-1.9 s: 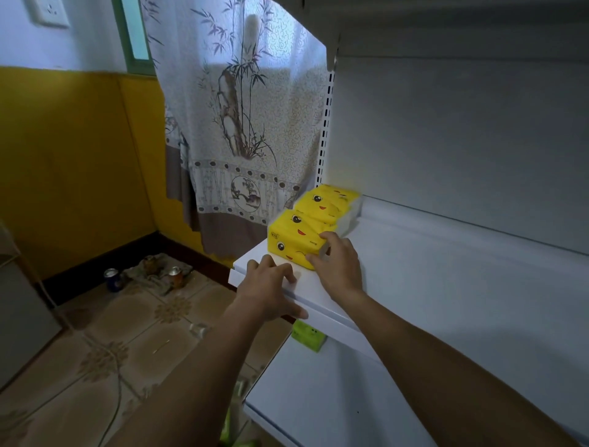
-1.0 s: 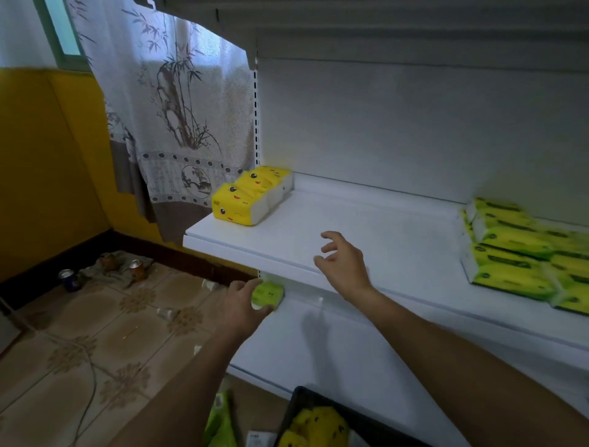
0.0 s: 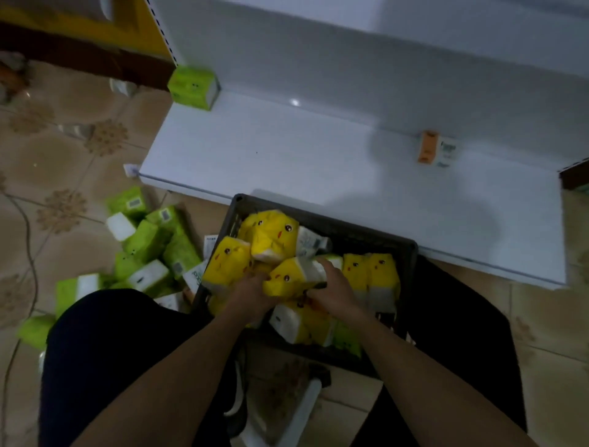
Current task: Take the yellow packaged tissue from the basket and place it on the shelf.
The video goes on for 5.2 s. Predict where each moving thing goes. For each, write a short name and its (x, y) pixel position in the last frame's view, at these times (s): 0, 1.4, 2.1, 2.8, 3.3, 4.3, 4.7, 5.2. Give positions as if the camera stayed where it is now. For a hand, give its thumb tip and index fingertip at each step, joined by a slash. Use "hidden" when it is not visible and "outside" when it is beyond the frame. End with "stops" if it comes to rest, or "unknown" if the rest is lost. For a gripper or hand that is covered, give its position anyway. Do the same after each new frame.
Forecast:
yellow tissue pack: (294, 277) (298, 256) hidden outside outside outside outside outside
left hand: (293, 290)/(274, 277) (308, 279)/(276, 214) unknown
right hand: (302, 287)/(315, 257) (316, 233)/(323, 228) (143, 83)/outside outside outside outside outside (262, 134)/(252, 119)

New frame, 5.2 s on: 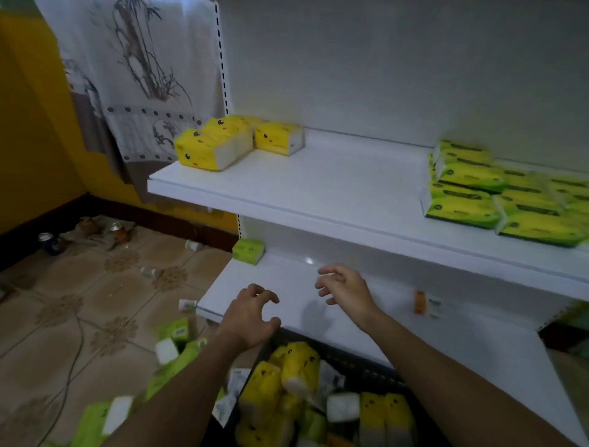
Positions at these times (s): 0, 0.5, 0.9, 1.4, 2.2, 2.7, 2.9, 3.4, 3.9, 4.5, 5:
yellow tissue pack: (260, 387) (260, 387) (264, 388) (263, 385) (261, 297) (309, 214) (297, 192) (290, 176) (272, 162) (263, 147) (263, 148)
left hand: (279, 317)/(278, 300) (298, 405)/(288, 399) (268, 413)/(254, 384) (264, 394)/(242, 388) (240, 259)/(243, 268) (296, 210)/(280, 193) (276, 185)/(269, 178) (260, 195)/(256, 182) (261, 192)/(258, 189) (261, 192)/(257, 189) (264, 218)/(261, 216)
right hand: (321, 282)/(317, 275) (347, 401)/(348, 401) (323, 394)/(321, 395) (318, 408)/(315, 411) (263, 338)/(292, 257) (306, 241)/(345, 185) (293, 224)/(315, 168) (289, 188)/(309, 160) (272, 167)/(289, 146) (272, 161)/(288, 140) (313, 183)/(324, 157)

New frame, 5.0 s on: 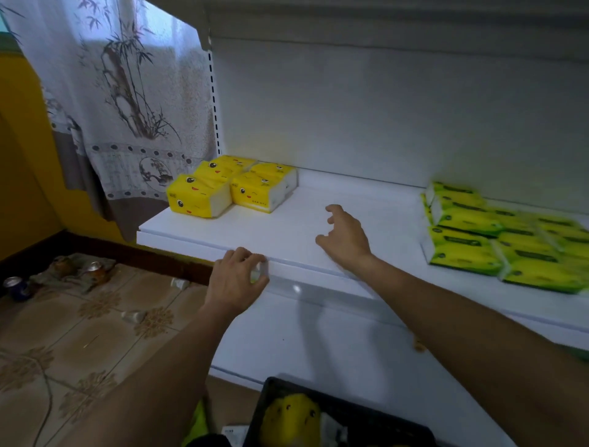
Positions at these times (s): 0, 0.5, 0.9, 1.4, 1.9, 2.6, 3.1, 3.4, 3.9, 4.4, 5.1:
yellow tissue pack: outside outside outside outside outside (284, 362) (232, 244) (252, 230) (247, 211) (241, 206) (241, 206)
left hand: (267, 274)/(262, 269) (316, 406)/(309, 378) outside/(336, 446) outside outside/(377, 446) (265, 360)/(254, 335) (219, 253)/(189, 227) (232, 261)/(223, 245) (234, 247)/(229, 235) (227, 254)/(225, 243) (274, 422)/(265, 384)
right hand: (317, 235)/(326, 207) (374, 353)/(377, 329) outside/(415, 441) outside outside (293, 396)/(295, 352) (245, 261)/(250, 231) (262, 240)/(269, 220) (251, 221)/(266, 199) (260, 232)/(273, 199) (314, 373)/(319, 348)

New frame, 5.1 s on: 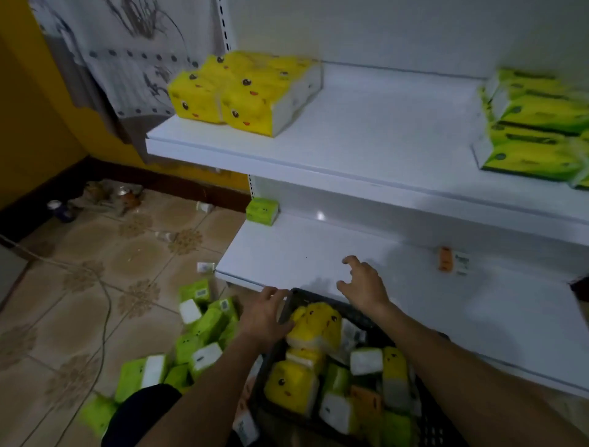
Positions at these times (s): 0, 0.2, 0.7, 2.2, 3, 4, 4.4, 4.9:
yellow tissue pack: (318, 327) (318, 327) (321, 328) (319, 306) (314, 149) (342, 85) stops
left hand: (298, 320)/(289, 290) (305, 337)/(295, 316) (338, 345)/(324, 329) (321, 320)/(308, 286) (267, 157)/(260, 136) (322, 148)/(319, 139) (324, 148)/(321, 138) (306, 155)/(295, 154)
right hand: (337, 281)/(342, 260) (337, 319)/(347, 304) (342, 344)/(351, 340) (323, 303)/(335, 294) (327, 170)/(344, 137) (349, 105)/(362, 76) (347, 105)/(357, 83) (365, 121)/(377, 99)

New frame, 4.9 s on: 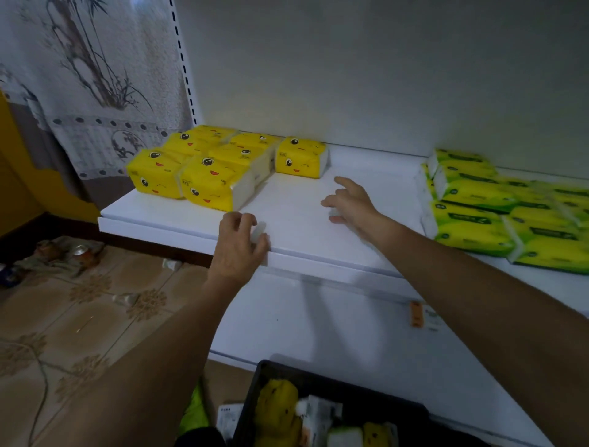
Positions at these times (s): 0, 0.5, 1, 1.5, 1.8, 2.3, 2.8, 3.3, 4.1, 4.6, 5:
yellow tissue pack: (375, 435) (375, 435) (375, 435) outside outside outside (318, 441) (293, 394) (323, 220) (303, 196) (289, 174)
left hand: (264, 236)/(254, 232) (279, 388)/(271, 367) outside/(302, 431) outside/(333, 443) outside outside outside/(301, 400) (295, 438)/(276, 402) (270, 263)/(254, 226) (283, 261)/(268, 222) (282, 260)/(266, 223)
right hand: (321, 201)/(332, 179) (332, 328)/(329, 279) outside/(387, 431) outside outside outside outside outside/(319, 384) (335, 242)/(349, 216) (313, 205)/(330, 181) (301, 197)/(312, 169)

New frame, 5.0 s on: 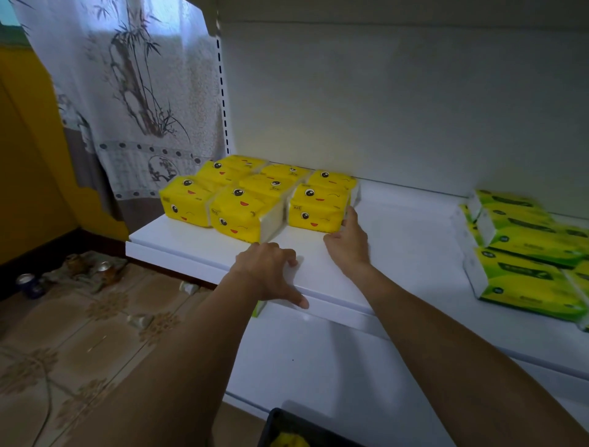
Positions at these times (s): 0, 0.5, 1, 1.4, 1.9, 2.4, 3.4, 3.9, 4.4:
yellow tissue pack: outside outside outside outside outside outside (318, 259) (304, 236) (301, 235)
left hand: (309, 303)/(293, 259) (301, 315)/(287, 274) outside outside outside outside (291, 276)/(278, 244) (289, 294)/(272, 258) (290, 293)/(272, 258)
right hand: (331, 234)/(344, 205) (348, 274)/(350, 245) outside/(304, 424) outside outside outside (324, 283)/(349, 245) (312, 241)/(336, 224) (307, 248)/(344, 237)

